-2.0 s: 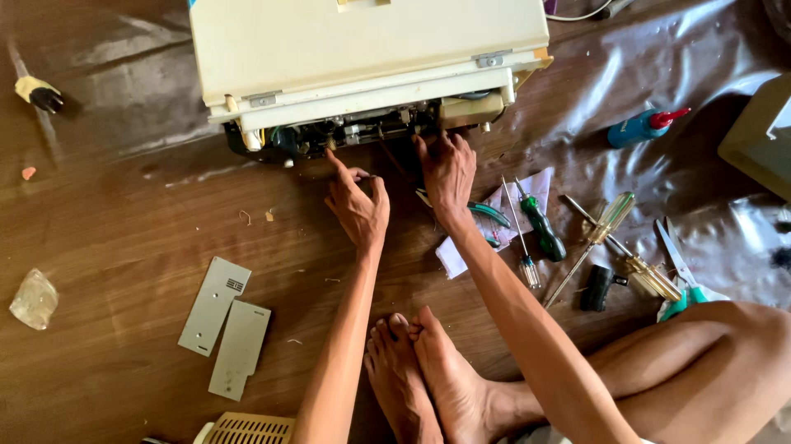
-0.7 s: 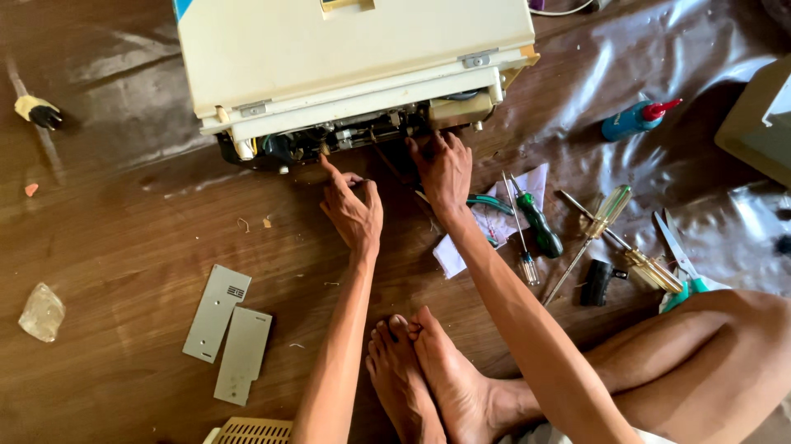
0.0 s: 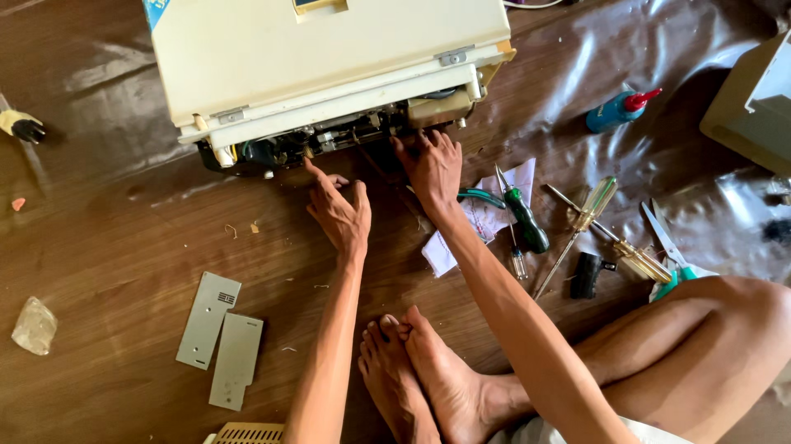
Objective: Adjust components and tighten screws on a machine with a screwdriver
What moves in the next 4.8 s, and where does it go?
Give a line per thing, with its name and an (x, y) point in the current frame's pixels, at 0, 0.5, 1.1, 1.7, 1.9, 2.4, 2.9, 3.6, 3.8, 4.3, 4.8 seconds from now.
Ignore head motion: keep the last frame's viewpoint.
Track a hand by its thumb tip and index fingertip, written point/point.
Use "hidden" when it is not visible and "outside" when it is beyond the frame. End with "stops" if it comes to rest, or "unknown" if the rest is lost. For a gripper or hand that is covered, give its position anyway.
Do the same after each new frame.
right hand: (390, 142)/(415, 150) (396, 141)/(419, 141) (411, 142)/(432, 153) (403, 145)/(425, 144) stops

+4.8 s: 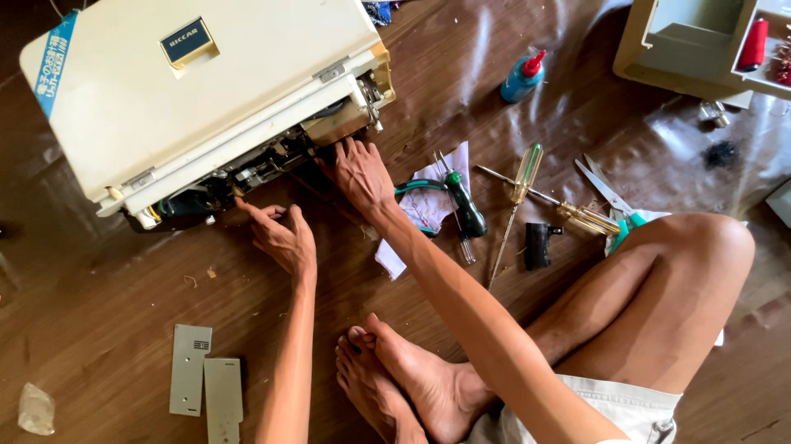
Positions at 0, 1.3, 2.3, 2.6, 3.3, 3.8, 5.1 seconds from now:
right hand: (318, 162)/(340, 153) (318, 171)/(339, 153) (319, 177)/(337, 150) (321, 177)/(337, 153) (322, 176)/(335, 153) (319, 176)/(331, 153) (324, 184)/(334, 155)

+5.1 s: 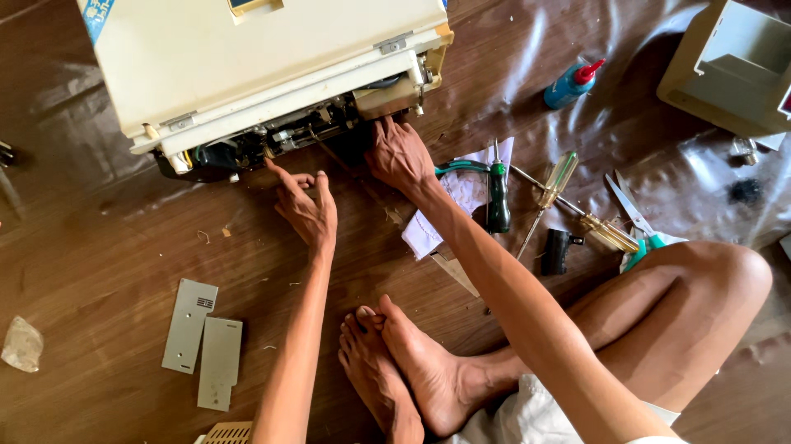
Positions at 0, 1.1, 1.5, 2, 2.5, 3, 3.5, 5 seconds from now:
left hand: (321, 177)/(268, 162) (325, 179)/(265, 160) (318, 182)/(260, 165) (305, 193)/(242, 175) (299, 200)/(241, 179) (295, 194)/(237, 174) (306, 189)/(243, 170) (396, 179)/(360, 129)
right hand: (361, 155)/(376, 128) (366, 151)/(374, 129) (366, 147)/(376, 130) (363, 154)/(366, 142) (363, 156)/(374, 149) (367, 153)/(370, 144) (364, 150)/(369, 141) (409, 120)/(412, 119)

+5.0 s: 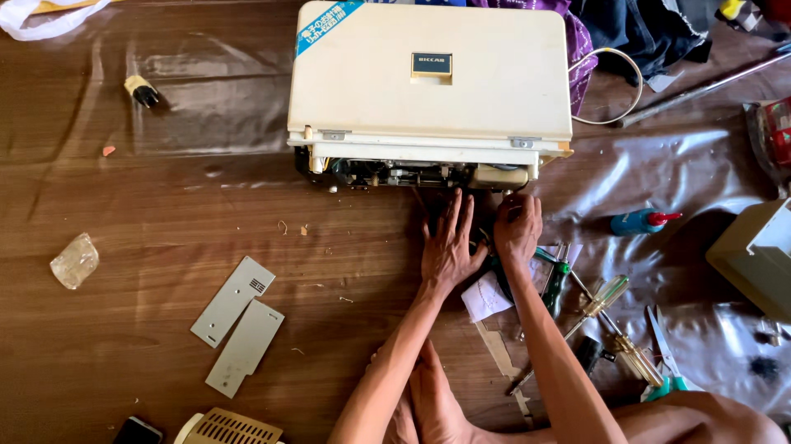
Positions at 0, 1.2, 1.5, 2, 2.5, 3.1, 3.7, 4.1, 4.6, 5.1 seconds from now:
pale lilac cloth: (501, 290) (532, 328) (535, 317) (479, 288) (471, 282) (464, 291) (472, 309) (467, 320) (457, 315) (456, 318)
teal-handled pliers: (541, 257) (570, 304) (573, 291) (554, 288) (562, 295) stops
left hand: (483, 245)/(472, 196) (542, 352)/(511, 334) (509, 328)/(518, 332) (465, 288)/(464, 291) (481, 293)/(465, 269) (468, 289)/(478, 288) (471, 296)/(476, 288) (438, 310)/(448, 287) (429, 313)/(426, 286) (375, 247)/(344, 222)
right hand: (507, 202)/(510, 203) (561, 313)/(582, 306) (574, 302)/(591, 288) (542, 297)/(570, 280) (490, 270)/(485, 266) (472, 315)/(472, 298) (487, 335)/(482, 310) (468, 328)/(467, 311) (489, 320)/(492, 315) (524, 264)/(544, 244)

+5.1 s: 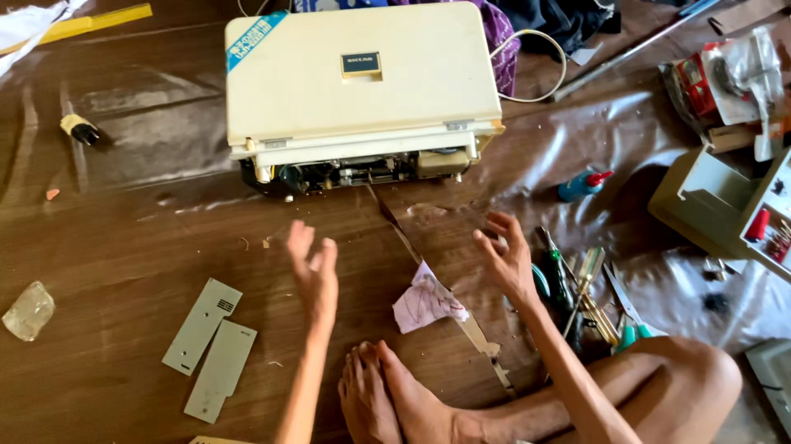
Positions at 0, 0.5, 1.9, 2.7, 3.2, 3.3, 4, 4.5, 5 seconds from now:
cream sewing machine: (363, 96) (364, 92) (381, 125) stops
pale lilac cloth: (426, 302) (426, 302) (426, 302) (455, 304) (502, 290) (492, 287) (486, 297) stops
black plastic cover piece: hidden hidden hidden hidden hidden hidden (574, 300) (480, 269) (444, 259)
left hand: (330, 239)/(298, 220) (301, 197)/(240, 158) (312, 209)/(258, 205) (485, 309)/(476, 267) (528, 314)/(537, 303) (537, 327)/(552, 310) (554, 304)/(548, 270) (490, 270)/(470, 253) (434, 251)/(428, 245)
right hand: (473, 233)/(490, 213) (434, 175)/(465, 153) (459, 195)/(465, 201) (485, 281)/(475, 274) (599, 339)/(602, 320) (592, 358)/(599, 309) (580, 329)/(574, 278) (523, 270)/(518, 254) (467, 254)/(463, 249)

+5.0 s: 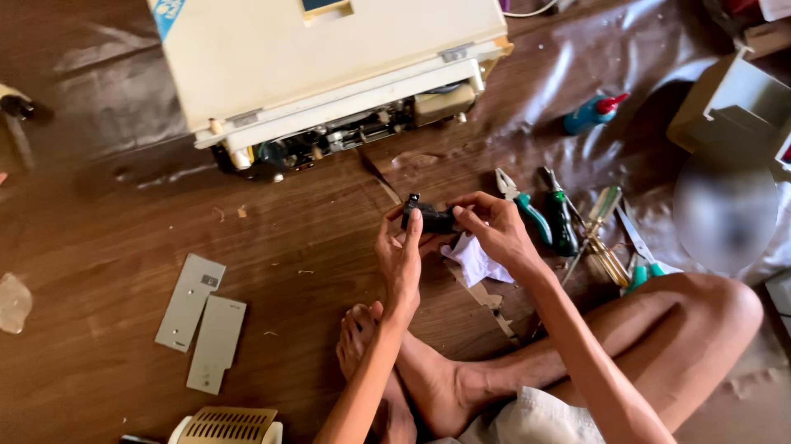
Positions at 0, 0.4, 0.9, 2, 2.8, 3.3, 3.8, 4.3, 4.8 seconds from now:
black plastic cover piece: (429, 217) (381, 221) (362, 221) (329, 200) (334, 205) (316, 184) (310, 174) (308, 171) (300, 163)
left hand: (417, 209)/(411, 203) (352, 213)/(357, 204) (335, 209)/(333, 210) (311, 208)/(307, 197) (313, 205)/(309, 196) (255, 205)/(259, 209) (296, 181)/(297, 181) (295, 175)/(293, 179) (290, 168)/(283, 171)
right hand: (455, 209)/(451, 204) (400, 216)/(404, 213) (371, 207)/(376, 209) (349, 193)/(345, 178) (351, 198)/(354, 182) (330, 178)/(336, 171) (320, 165)/(327, 158) (316, 161)/(328, 158) (310, 157)/(324, 159)

